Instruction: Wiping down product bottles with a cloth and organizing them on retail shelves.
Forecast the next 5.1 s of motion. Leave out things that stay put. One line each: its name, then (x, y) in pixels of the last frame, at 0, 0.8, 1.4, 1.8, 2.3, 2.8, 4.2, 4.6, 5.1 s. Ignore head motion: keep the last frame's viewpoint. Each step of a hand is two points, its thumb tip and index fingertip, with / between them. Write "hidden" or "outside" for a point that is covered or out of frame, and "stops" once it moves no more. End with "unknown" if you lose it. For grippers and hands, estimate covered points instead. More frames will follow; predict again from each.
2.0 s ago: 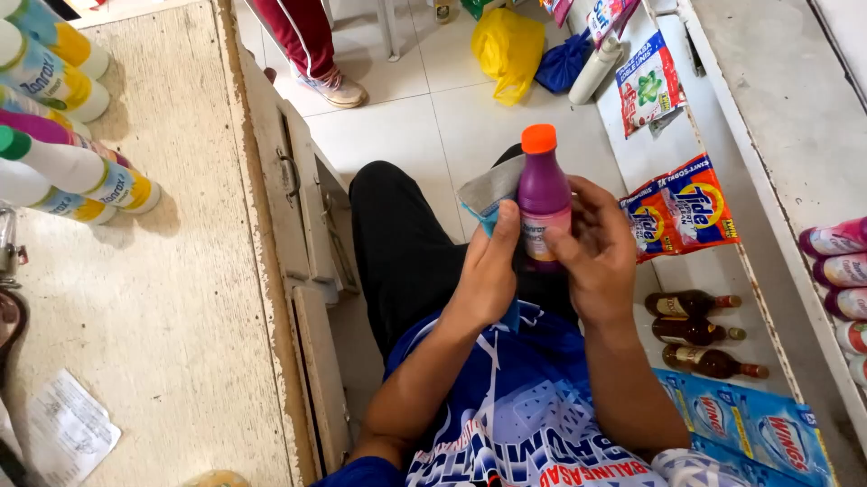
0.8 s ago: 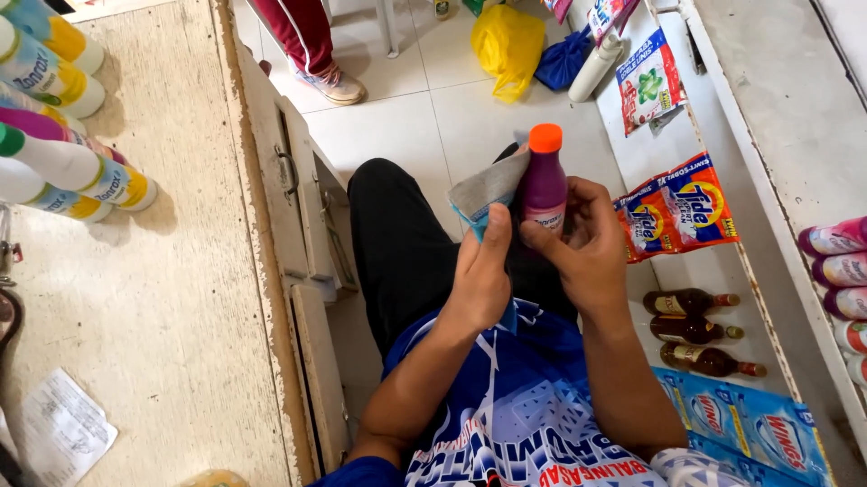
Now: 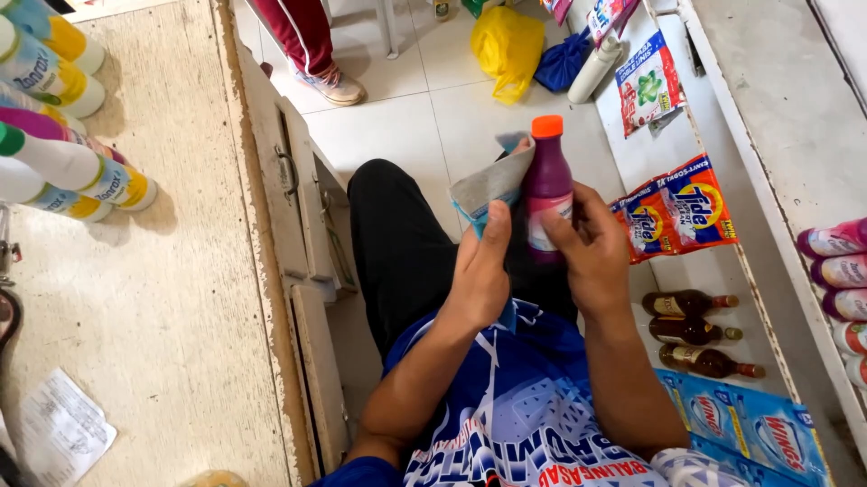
small purple bleach bottle with orange cap: (547, 189) (539, 199) (535, 199) (536, 198) (560, 187) (563, 177) (541, 185) (539, 191) (546, 177)
blue and gray cloth: (488, 188) (475, 189) (474, 191) (484, 190) (509, 190) (506, 187) (490, 187) stops
left hand: (502, 200)/(542, 167) (481, 204)/(509, 167) (491, 204)/(521, 171) (503, 197)/(549, 177) (531, 209)/(569, 194) (523, 200)/(565, 187) (515, 203)/(548, 181) (512, 197)/(553, 182) (513, 195)/(543, 164)
right hand: (540, 219)/(548, 184) (535, 229)/(541, 189) (542, 225)/(544, 182) (516, 240)/(538, 196) (580, 203)/(575, 177) (530, 221)/(560, 180) (547, 218)/(550, 177) (510, 243)/(557, 182) (552, 208)/(561, 175)

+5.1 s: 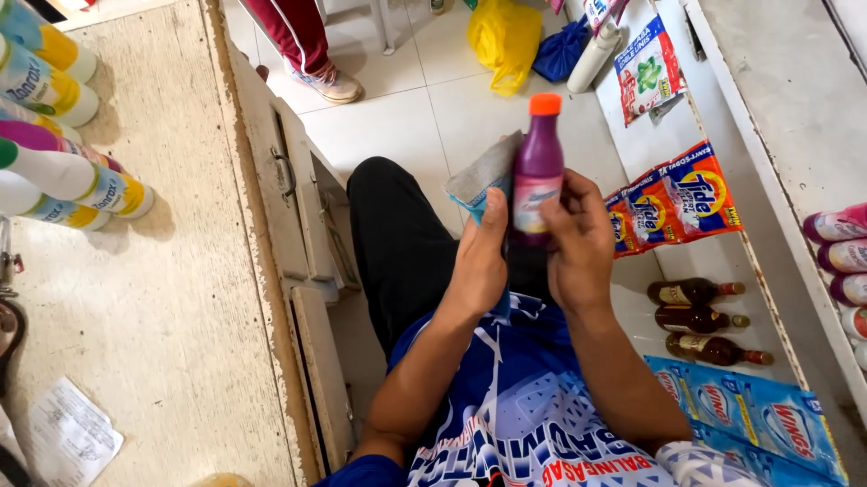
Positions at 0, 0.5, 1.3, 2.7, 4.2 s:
small purple bleach bottle with orange cap: (538, 172) (548, 167) (611, 181) (533, 191) (527, 185)
left hand: (503, 191)/(533, 159) (503, 204)/(535, 173) (504, 196)/(531, 175) (485, 195)/(525, 175) (483, 192)/(511, 157)
right hand: (545, 203)/(554, 170) (531, 208)/(548, 175) (547, 200)/(614, 167) (528, 221)/(532, 177) (517, 223)/(539, 172)

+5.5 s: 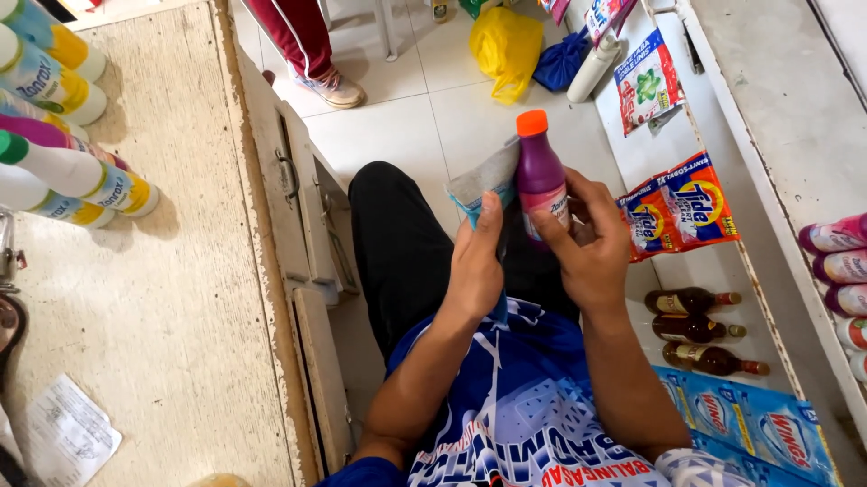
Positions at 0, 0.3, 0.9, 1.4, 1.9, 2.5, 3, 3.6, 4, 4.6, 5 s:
small purple bleach bottle with orange cap: (542, 180) (535, 188) (534, 187) (539, 188) (528, 196) (533, 182) (531, 188) (532, 186) (526, 194) (534, 184) (538, 180)
left hand: (494, 193)/(524, 163) (495, 190)/(520, 155) (475, 193)/(507, 163) (485, 188)/(518, 162) (484, 188)/(521, 161) (476, 190)/(509, 160) (483, 190)/(510, 160) (486, 193)/(509, 159) (485, 190)/(516, 158) (476, 192)/(510, 165) (475, 195)/(511, 168)
right hand: (534, 212)/(559, 167) (535, 216)/(547, 175) (529, 218)/(552, 173) (540, 218)/(543, 179) (521, 225)/(538, 180) (519, 216)/(546, 172) (519, 222)/(545, 176) (520, 219)/(547, 173) (519, 225)/(537, 180) (522, 219)/(554, 173) (525, 216)/(557, 170)

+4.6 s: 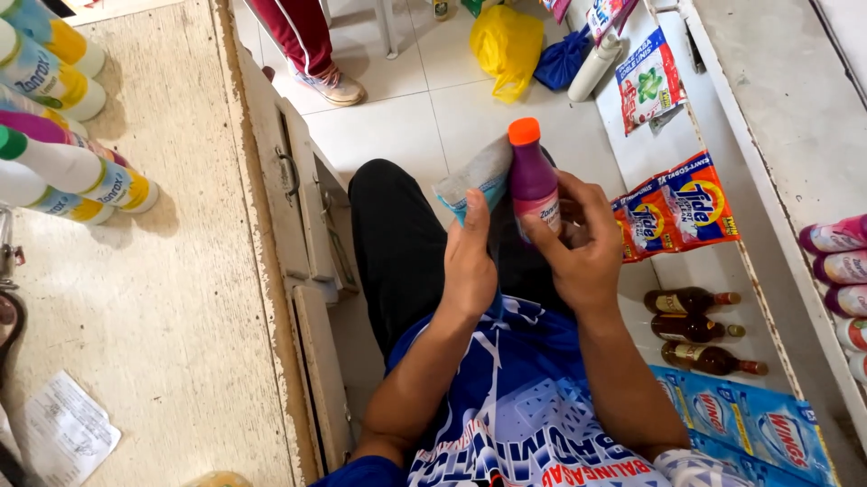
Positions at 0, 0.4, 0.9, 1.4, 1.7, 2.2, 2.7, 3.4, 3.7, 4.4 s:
left hand: (475, 191)/(509, 163) (474, 194)/(511, 166) (481, 192)/(512, 159) (484, 193)/(513, 162) (478, 193)/(513, 168) (485, 192)/(515, 160) (481, 191)/(512, 160) (495, 194)/(523, 168) (484, 189)/(514, 163) (478, 190)/(514, 175)
right hand: (521, 218)/(554, 171) (525, 215)/(557, 168) (522, 214)/(552, 168) (512, 225)/(547, 167) (515, 218)/(558, 163) (532, 223)/(543, 163) (503, 236)/(547, 166) (511, 229)/(559, 167) stops

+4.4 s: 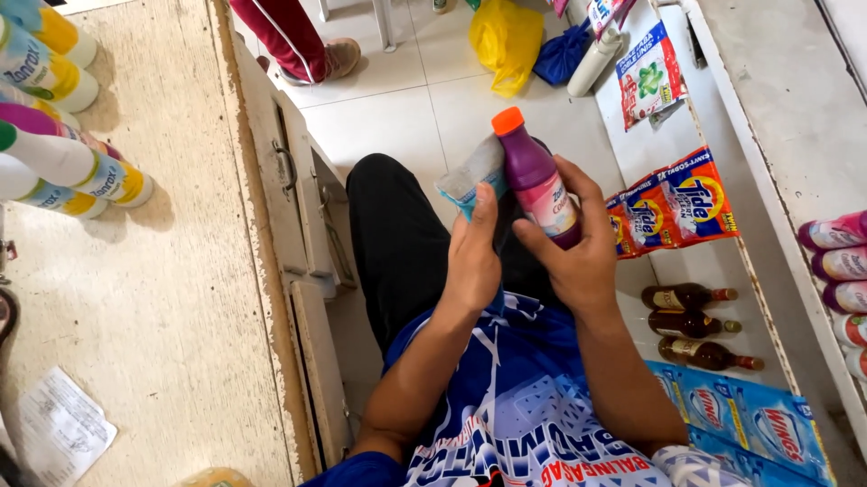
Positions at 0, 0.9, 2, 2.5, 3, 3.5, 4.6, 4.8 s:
small purple bleach bottle with orange cap: (535, 180) (530, 191) (528, 190) (581, 167) (594, 143) (640, 111) (821, 134) (828, 117)
blue and gray cloth: (470, 177) (467, 180) (470, 177) (515, 176) (535, 139) (582, 103) (562, 189) (561, 187)
left hand: (479, 187)/(515, 173) (484, 186)/(522, 159) (476, 187)/(515, 165) (520, 190)/(560, 183) (538, 141)/(575, 148) (583, 105)/(614, 116) (559, 156)/(568, 184) (560, 152)/(570, 179)
right hand: (513, 227)/(560, 161) (538, 217)/(537, 179) (499, 226)/(534, 172) (553, 214)/(576, 171) (555, 179)/(602, 149) (599, 135)/(654, 121) (775, 138)/(841, 154) (825, 126)/outside

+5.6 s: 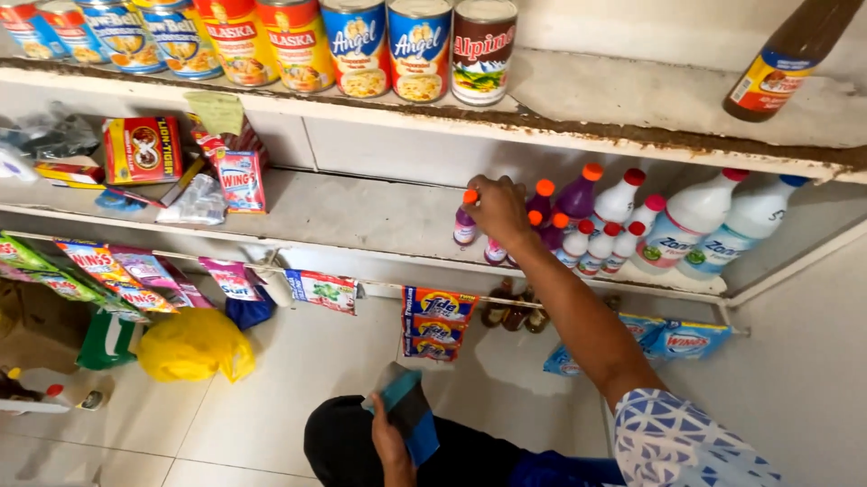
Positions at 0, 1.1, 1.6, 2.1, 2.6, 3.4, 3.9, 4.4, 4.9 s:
blue and gray cloth: (408, 410) (399, 420) stops
left hand: (371, 397)/(400, 391) (362, 410)/(390, 401) stops
right hand: (466, 207)/(472, 191) (479, 215)/(481, 207) (489, 209)/(492, 200) (501, 209)/(492, 198) (510, 214)/(507, 203) (491, 213)/(490, 198) (483, 220)/(482, 210) (484, 220)/(482, 209) (481, 222)/(488, 201)

